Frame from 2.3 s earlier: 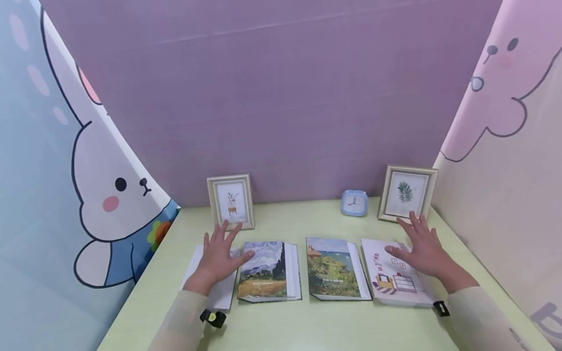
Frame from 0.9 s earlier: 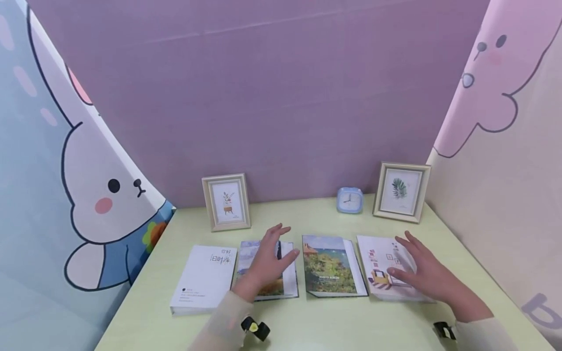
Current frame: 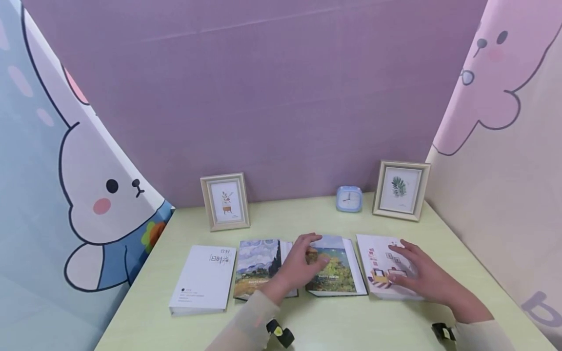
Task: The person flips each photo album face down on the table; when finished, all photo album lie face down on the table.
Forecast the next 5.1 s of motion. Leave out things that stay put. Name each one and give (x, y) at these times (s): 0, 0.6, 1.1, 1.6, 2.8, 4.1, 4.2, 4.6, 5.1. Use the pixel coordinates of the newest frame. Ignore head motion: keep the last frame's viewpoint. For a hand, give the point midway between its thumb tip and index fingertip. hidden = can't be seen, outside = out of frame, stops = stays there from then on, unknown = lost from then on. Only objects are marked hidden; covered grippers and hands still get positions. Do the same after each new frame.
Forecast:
white and peach album with furniture drawing: (391, 267) (391, 267) (391, 267) (391, 267) (391, 264) (384, 254) (385, 254) (385, 251) (395, 252)
left hand: (323, 247) (338, 250) (345, 255) (355, 261) (370, 268) (375, 260) (375, 260) (378, 262) (388, 274)
right hand: (389, 265) (390, 266) (393, 272) (393, 274) (395, 268) (392, 257) (392, 256) (396, 254) (411, 248)

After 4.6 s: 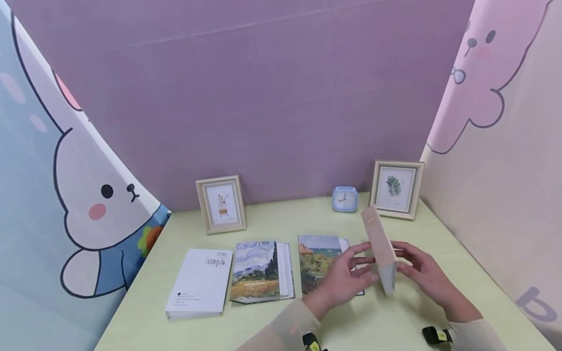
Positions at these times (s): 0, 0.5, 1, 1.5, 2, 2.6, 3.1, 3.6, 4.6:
white and peach album with furniture drawing: (380, 251) (390, 251) (396, 255) (398, 259) (399, 261) stops
left hand: (373, 261) (383, 273) (390, 289) (391, 297) (392, 301) (391, 300) (392, 300) (390, 292) (335, 259)
right hand: (391, 253) (405, 246) (417, 243) (419, 247) (419, 251) (418, 258) (417, 259) (416, 255) (376, 255)

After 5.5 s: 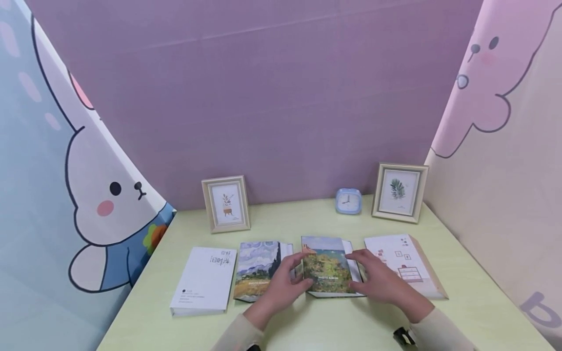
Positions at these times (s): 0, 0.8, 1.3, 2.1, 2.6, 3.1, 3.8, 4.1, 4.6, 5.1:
left hand: (309, 267) (307, 272) (307, 273) (305, 267) (304, 264) (308, 266) (310, 267) (312, 268) (314, 273) (317, 276)
right hand: (345, 270) (337, 276) (337, 276) (333, 276) (331, 275) (330, 273) (330, 269) (330, 266) (334, 260) (336, 259)

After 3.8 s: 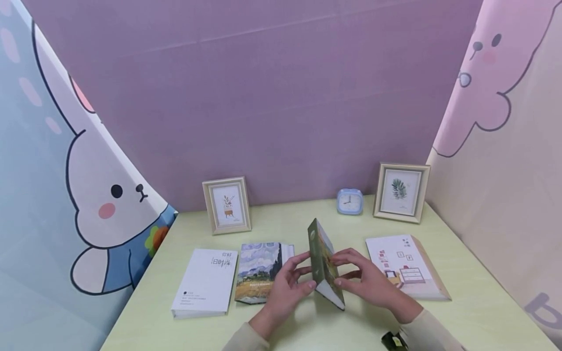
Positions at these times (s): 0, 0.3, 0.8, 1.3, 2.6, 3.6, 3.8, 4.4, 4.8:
left hand: (311, 269) (312, 269) (315, 274) (317, 278) (319, 288) stops
right hand: (331, 270) (330, 267) (335, 261) (337, 260) (343, 256) (347, 262) (347, 263) (348, 265) (349, 268)

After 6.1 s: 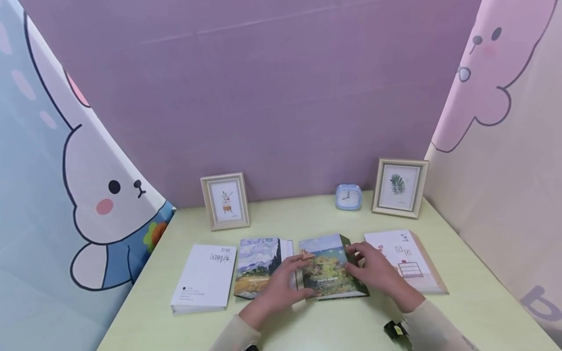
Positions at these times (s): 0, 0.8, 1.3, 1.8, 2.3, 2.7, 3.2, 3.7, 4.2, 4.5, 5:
left hand: (311, 277) (274, 265) (249, 260) (243, 260) (243, 262) (242, 266) (243, 267) (244, 265) (239, 255) stops
right hand: (343, 258) (315, 262) (294, 262) (279, 264) (269, 272) (268, 277) (271, 279) (270, 276) (270, 272) stops

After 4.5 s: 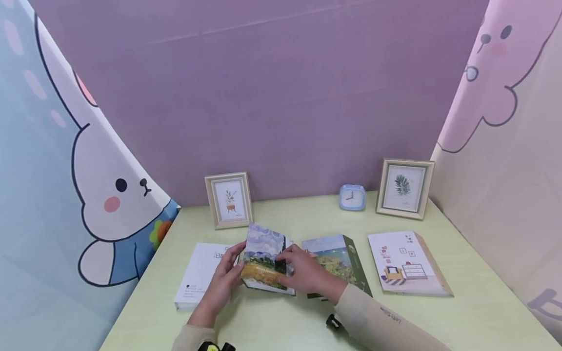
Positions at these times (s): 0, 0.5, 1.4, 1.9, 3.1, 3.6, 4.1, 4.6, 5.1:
left hand: (242, 252) (241, 251) (246, 253) (253, 258) (263, 270) (263, 272) (265, 277) stops
right hand: (273, 270) (270, 269) (268, 260) (269, 253) (284, 242) (288, 242) (292, 252) (291, 258) (290, 267)

